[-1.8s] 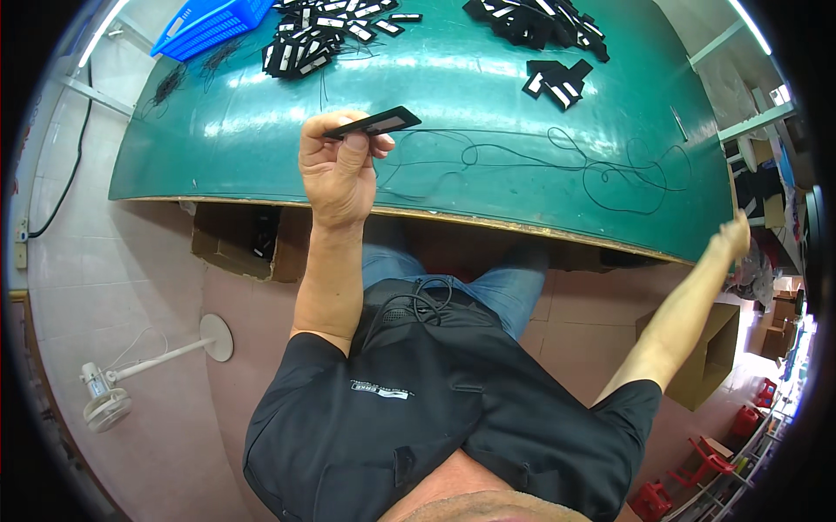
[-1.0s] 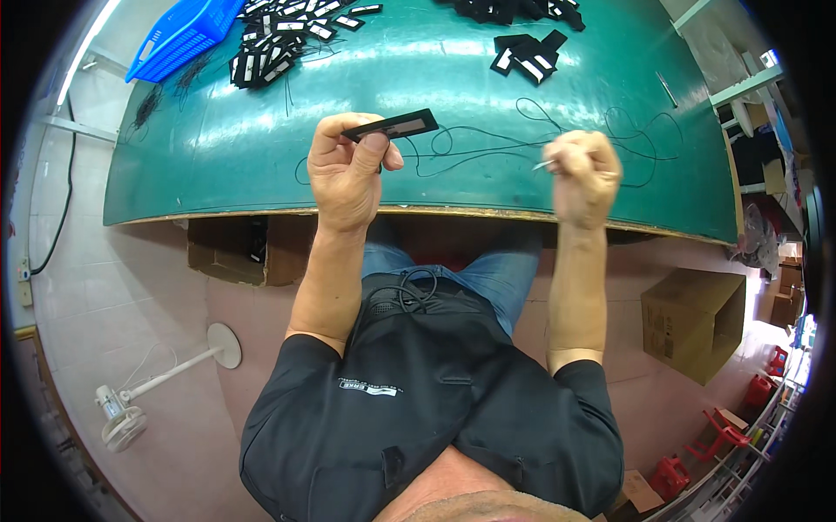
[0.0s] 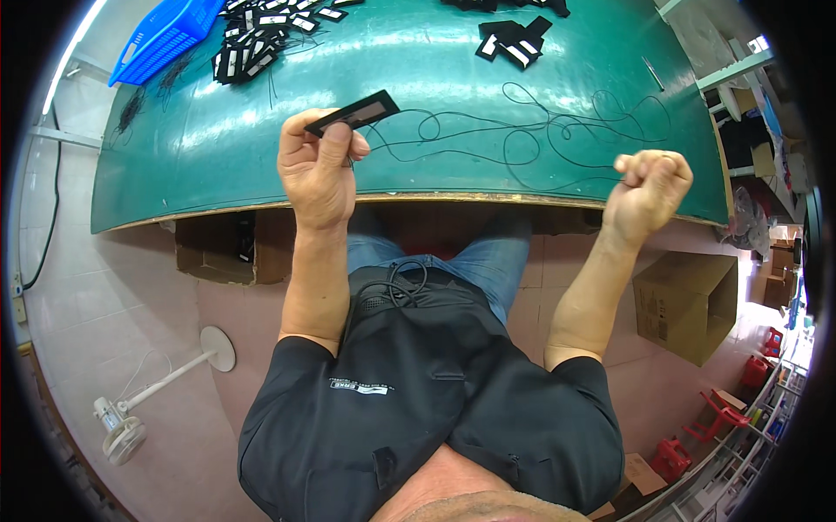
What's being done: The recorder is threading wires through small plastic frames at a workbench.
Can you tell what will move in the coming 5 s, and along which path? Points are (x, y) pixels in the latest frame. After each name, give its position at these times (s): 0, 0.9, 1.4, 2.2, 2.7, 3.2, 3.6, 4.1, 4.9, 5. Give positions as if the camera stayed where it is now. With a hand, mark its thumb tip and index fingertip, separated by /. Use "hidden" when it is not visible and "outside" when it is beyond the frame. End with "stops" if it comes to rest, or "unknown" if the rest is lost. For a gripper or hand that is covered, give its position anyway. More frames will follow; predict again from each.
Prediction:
small black rectangular plastic frame: (354, 114) (338, 100) (400, 129) (376, 112) (405, 127) (375, 110) (422, 133) (376, 112) (390, 123) (372, 115)
long thin black wire: (529, 128) (542, 125) (542, 118) (527, 114) (518, 106) (486, 131) (526, 130) (482, 142) (448, 151) (476, 142)
left hand: (338, 130)/(327, 115) (324, 115)/(313, 104) (385, 138)/(373, 121) (359, 122)/(349, 109) (391, 136)/(382, 119) (355, 120)/(348, 107) (405, 142)/(398, 124) (357, 122)/(350, 109) (374, 133)/(366, 119) (357, 126)/(350, 115)
right hand: (663, 160)/(655, 149) (701, 290)/(703, 289) (445, 162)/(441, 152) (666, 253)/(671, 251) (446, 162)/(438, 159) (674, 271)/(675, 271) (493, 172)/(487, 161) (657, 216)/(654, 214) (499, 171)/(493, 172) (583, 174)/(577, 174)

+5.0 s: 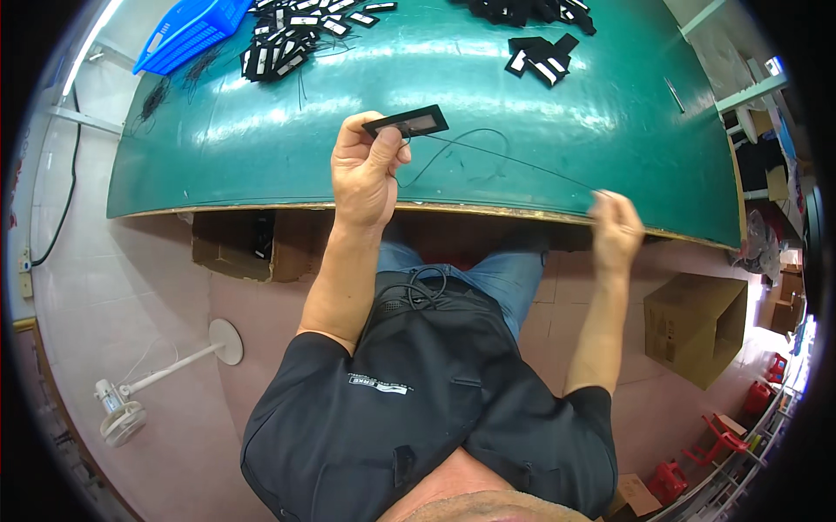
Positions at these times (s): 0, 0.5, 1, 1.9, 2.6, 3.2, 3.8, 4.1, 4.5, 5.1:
small black rectangular plastic frame: (406, 124) (443, 131) (417, 118) (427, 122) (451, 133) (478, 158) (447, 138) (475, 173) (463, 139) (463, 130)
long thin black wire: (503, 157) (490, 179) (510, 150) (481, 178) (444, 183) (470, 198) (477, 158) (496, 144) (500, 193) (471, 159)
left hand: (391, 134)/(384, 122) (429, 139)/(418, 122) (400, 130)/(391, 116) (417, 137)/(405, 122) (436, 140)/(429, 130) (468, 168)/(463, 156) (444, 155)/(439, 144) (469, 184)/(467, 173) (462, 158)/(459, 146) (459, 140)/(457, 128)
right hand: (603, 194)/(597, 193) (594, 187)/(595, 167) (610, 188)/(605, 185) (552, 167)/(547, 163) (517, 171)/(515, 166) (485, 170)/(486, 159) (493, 167)/(492, 165) (505, 140)/(506, 139) (486, 142)/(481, 143) (478, 152)/(473, 152)

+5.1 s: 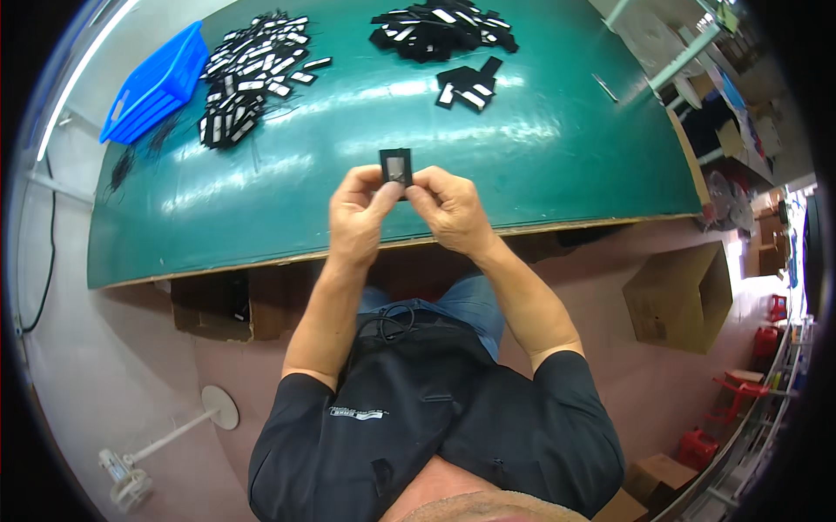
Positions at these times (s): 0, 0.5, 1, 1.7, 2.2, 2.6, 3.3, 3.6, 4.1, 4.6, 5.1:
small black rectangular plastic frame: (396, 171) (394, 179) (371, 163) (377, 147) (393, 153) (390, 152) (399, 156) (408, 157) (416, 157) (383, 125) (383, 124)
long thin black wire: (408, 196) (410, 201) (399, 188) (395, 222) (401, 221) (403, 214) (417, 213) (418, 213) (427, 214) (400, 189) (410, 189)
left hand: (393, 181)/(390, 170) (399, 183)/(401, 170) (366, 164)/(370, 160) (376, 141)/(382, 142) (393, 148)/(396, 150) (398, 160)/(400, 153) (400, 163)/(400, 154) (411, 165)/(413, 152) (419, 166)/(422, 146) (388, 131)/(387, 122) (389, 129)/(388, 118)
right hand: (413, 187)/(409, 189) (412, 197)/(410, 199) (401, 194)/(395, 198) (407, 195)/(401, 195) (413, 172)/(410, 168) (436, 151)/(428, 147) outside (475, 99)/(458, 103) (417, 130)/(392, 136) (559, 106)/(555, 104) (602, 89)/(613, 85)

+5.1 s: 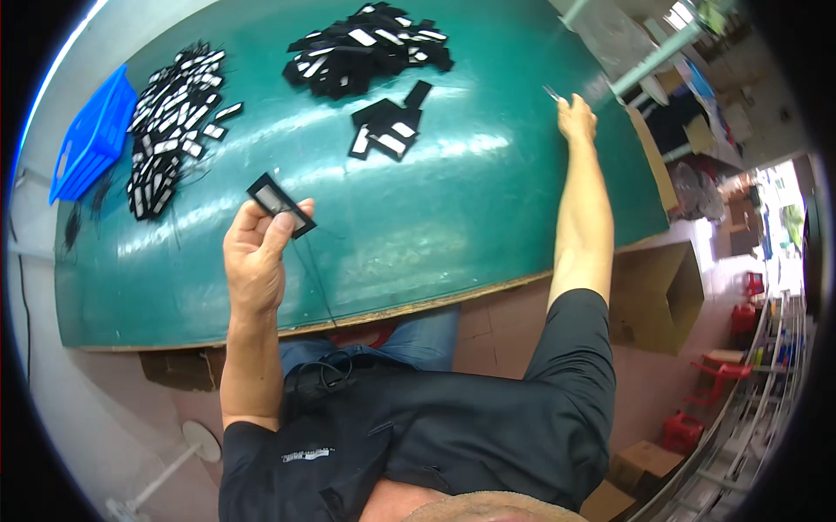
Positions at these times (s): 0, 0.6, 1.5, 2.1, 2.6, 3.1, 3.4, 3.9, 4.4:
small black rectangular plastic frame: (281, 206) (298, 177) (300, 232) (295, 238) (292, 228) (348, 230) (294, 229) (301, 221) (284, 209)
long thin black wire: (317, 281) (318, 279) (319, 311) (338, 289) (444, 246) (391, 267) (319, 253) (277, 195) (309, 295)
metal thread snips: (556, 98) (558, 140) (329, 232) (350, 209) (485, 140) (347, 130) (272, 83) hidden hidden
left hand: (288, 213)/(288, 197) (300, 188)/(303, 171) (304, 246)/(311, 228) (295, 249)/(303, 233) (290, 233)/(301, 229) (345, 232)/(364, 228) (296, 235)/(317, 217) (301, 226)/(312, 203) (281, 214)/(289, 197)
right hand: (563, 102)/(576, 96) (568, 151)/(569, 146) (343, 210)/(337, 202) (359, 194)/(359, 198) (469, 136)/(471, 142) (345, 137)/(349, 139) (255, 71)/(256, 81) unknown

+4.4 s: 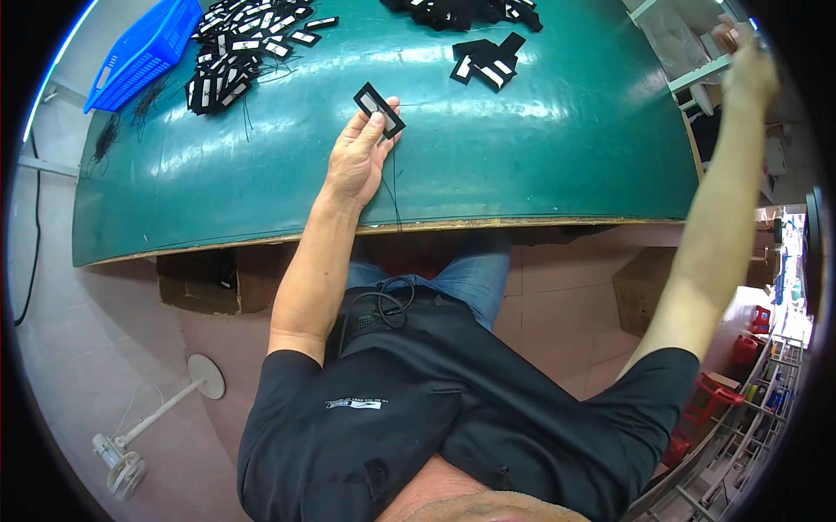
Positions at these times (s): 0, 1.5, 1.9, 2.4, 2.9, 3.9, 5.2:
small black rectangular plastic frame: (379, 111) (423, 134) (422, 123) (430, 129) (431, 128) (423, 132) (445, 137)
long thin black wire: (395, 196) (525, 106) (518, 100) (517, 101) (519, 108) (424, 199) (440, 200)
metal thread snips: hidden (453, 95) (468, 132) (457, 169) (472, 136) (494, 145) (503, 153)
left hand: (376, 114)/(385, 101) (426, 137)/(436, 134) (419, 126)/(431, 121) (431, 133)/(437, 138) (430, 133)/(437, 136) (423, 137)/(429, 143) (444, 145)/(451, 144)

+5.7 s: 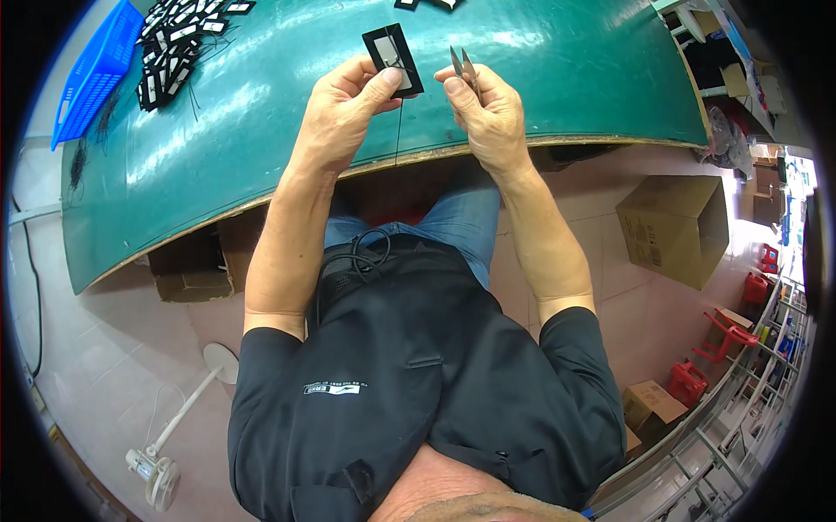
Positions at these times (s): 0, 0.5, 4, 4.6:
small black rectangular plastic frame: (393, 61) (408, 75) (361, 7) (362, 9)
long thin black wire: (398, 137) (402, 142) (374, 124) (375, 123)
metal thread snips: (465, 72) (443, 75) (402, 70) (407, 70)
left hand: (393, 73)/(404, 70) (404, 86)/(410, 86) (356, 18)/(370, 19) (358, 19)/(372, 20)
right hand: (446, 80)/(437, 78) (421, 80)/(421, 78) (401, 76)/(409, 72) (404, 76)/(413, 70)

